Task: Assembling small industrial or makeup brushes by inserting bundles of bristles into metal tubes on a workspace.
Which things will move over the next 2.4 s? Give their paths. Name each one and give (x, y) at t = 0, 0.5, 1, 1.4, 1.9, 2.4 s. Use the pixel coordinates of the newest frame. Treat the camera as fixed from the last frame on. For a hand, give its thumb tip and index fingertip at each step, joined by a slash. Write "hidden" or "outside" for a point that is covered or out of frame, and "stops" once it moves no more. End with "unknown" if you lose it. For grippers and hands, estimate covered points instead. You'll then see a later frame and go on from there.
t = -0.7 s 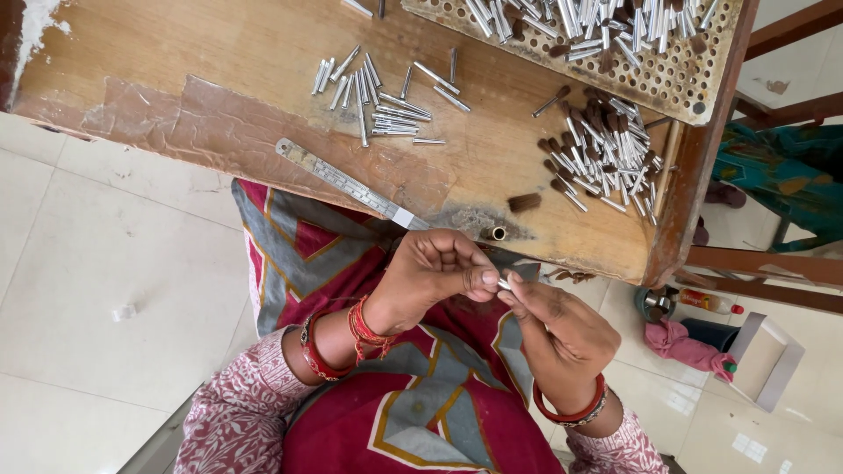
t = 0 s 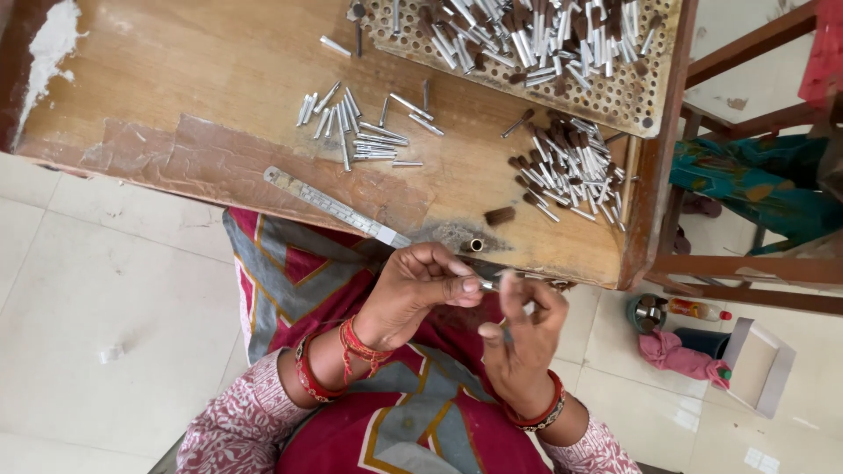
silver metal brush tube with bristles: (486, 284) (473, 275) (453, 251) (449, 237) (451, 228) (463, 232)
thin pale push rod: (628, 178) (628, 178) (655, 160) (674, 147) (488, 266) (489, 267)
left hand: (465, 282)/(463, 274) (462, 282)/(465, 268) (449, 255)/(458, 248) (447, 242)/(451, 237) (449, 234)/(449, 223) (459, 241)/(459, 228)
right hand: (482, 325)/(506, 277) (486, 295)/(500, 276) (629, 159)/(656, 144) (666, 172)/(702, 145) (513, 298)/(503, 271) (509, 295)/(502, 270)

